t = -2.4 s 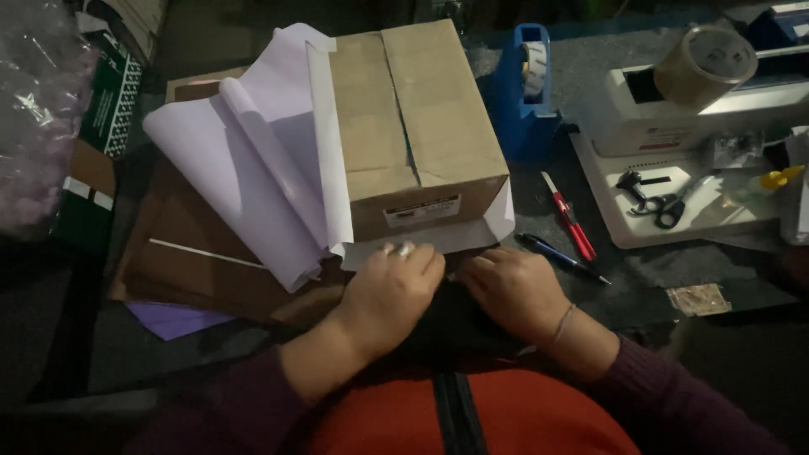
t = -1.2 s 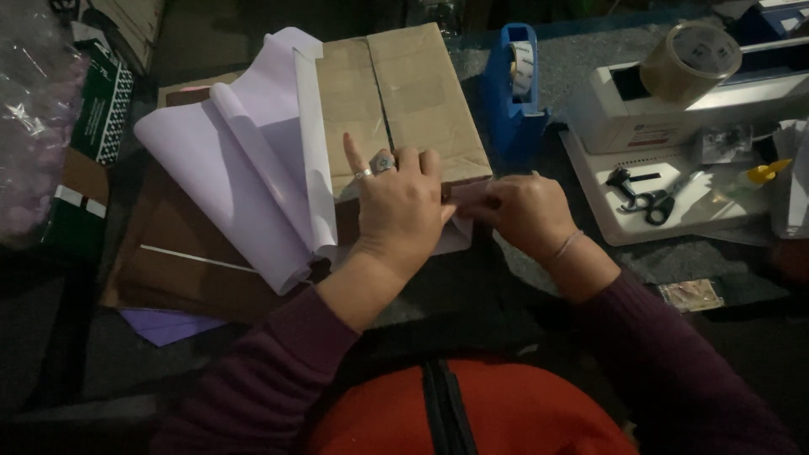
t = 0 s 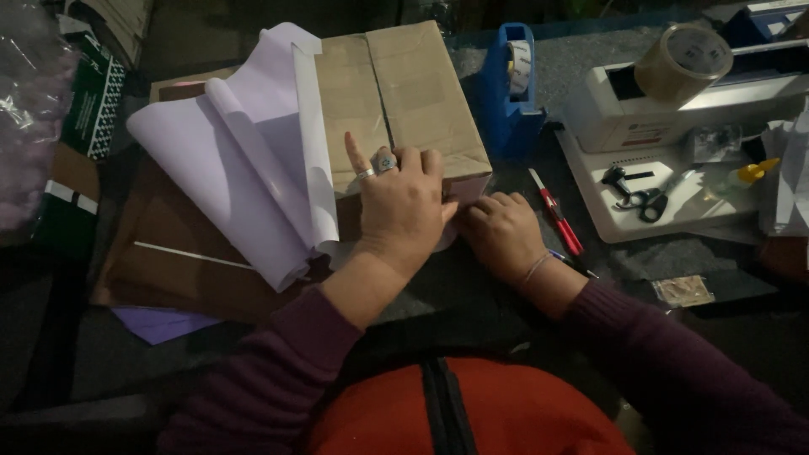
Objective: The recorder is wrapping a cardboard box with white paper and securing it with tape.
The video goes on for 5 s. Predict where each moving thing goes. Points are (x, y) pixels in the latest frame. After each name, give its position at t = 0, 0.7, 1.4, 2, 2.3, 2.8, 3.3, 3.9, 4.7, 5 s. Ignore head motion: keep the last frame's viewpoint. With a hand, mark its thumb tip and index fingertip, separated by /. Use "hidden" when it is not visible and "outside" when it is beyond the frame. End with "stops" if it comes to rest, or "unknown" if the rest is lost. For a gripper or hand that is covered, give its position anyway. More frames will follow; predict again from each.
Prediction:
left hand: (451, 205)/(423, 161) (452, 204)/(422, 162) (450, 203)/(422, 162) (433, 194)/(413, 164) (280, 228)/(274, 202) (332, 258)/(334, 252) (356, 267)/(344, 258) (370, 272)/(359, 263) (389, 288)/(350, 250) (372, 292)/(364, 264)
right hand: (464, 227)/(468, 220) (439, 269)/(449, 234) (437, 258)/(442, 246) (450, 202)/(442, 139) (450, 207)/(441, 142) (446, 204)/(440, 140) stops

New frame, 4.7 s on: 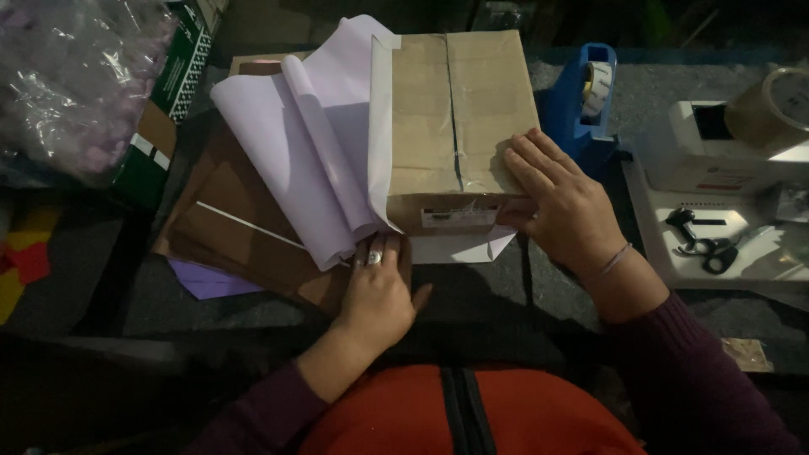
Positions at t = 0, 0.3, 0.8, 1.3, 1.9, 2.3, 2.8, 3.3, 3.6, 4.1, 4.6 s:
white wrapping paper: (379, 196) (379, 198) (385, 194) (384, 195) (389, 193) (388, 191) (390, 194) (389, 194) (387, 198) (389, 172) (386, 179)
left hand: (428, 287)/(397, 243) (411, 287)/(407, 259) (384, 214)/(392, 175) (390, 204)/(390, 178) (389, 195)/(397, 185) (380, 197)/(395, 186) (395, 186)/(396, 179) (396, 181)/(366, 115) (398, 182)/(351, 119) (404, 176)/(366, 128) (396, 238)/(371, 182)
right hand: (500, 217)/(508, 152) (500, 217)/(507, 152) (502, 218)/(509, 150) (502, 218)/(510, 152) (502, 217)/(510, 152) (501, 215)/(511, 152) (502, 218)/(512, 152) (503, 220)/(511, 153) (501, 223)/(507, 154) (413, 228)/(401, 194) (408, 216)/(402, 175)

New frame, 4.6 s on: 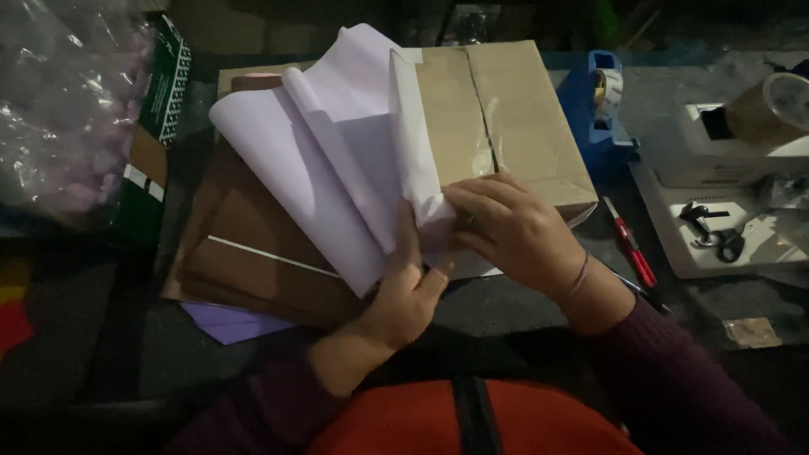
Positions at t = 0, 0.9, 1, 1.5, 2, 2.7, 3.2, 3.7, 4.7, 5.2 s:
white wrapping paper: (427, 200) (419, 193) (419, 190) (420, 191) (419, 189) (418, 186) (419, 182) (419, 185) (421, 190) (424, 191)
left hand: (442, 258)/(406, 202) (421, 243)/(412, 189) (421, 239)/(425, 193) (422, 226)/(435, 198) (430, 226)/(434, 201) (424, 217)/(422, 189) (430, 222)/(426, 190) (427, 220)/(425, 189) (431, 226)/(424, 216) (436, 226)/(428, 209)
right hand: (456, 235)/(449, 195) (447, 237)/(460, 231) (448, 242)/(453, 230) (451, 231)/(462, 221) (447, 219)/(451, 207) (438, 207)/(456, 205) (446, 206)/(454, 198) (440, 237)/(435, 206) (668, 102)/(657, 108) (628, 157)/(619, 136)

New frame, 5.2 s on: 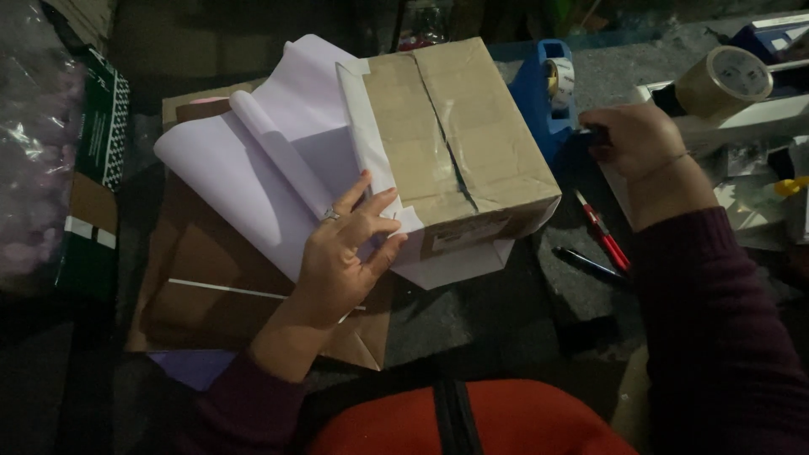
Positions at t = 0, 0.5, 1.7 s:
piece of clear tape: hidden (578, 144) (408, 211)
right hand: (589, 143)/(578, 122) (606, 141)/(595, 144) (435, 209)/(437, 212)

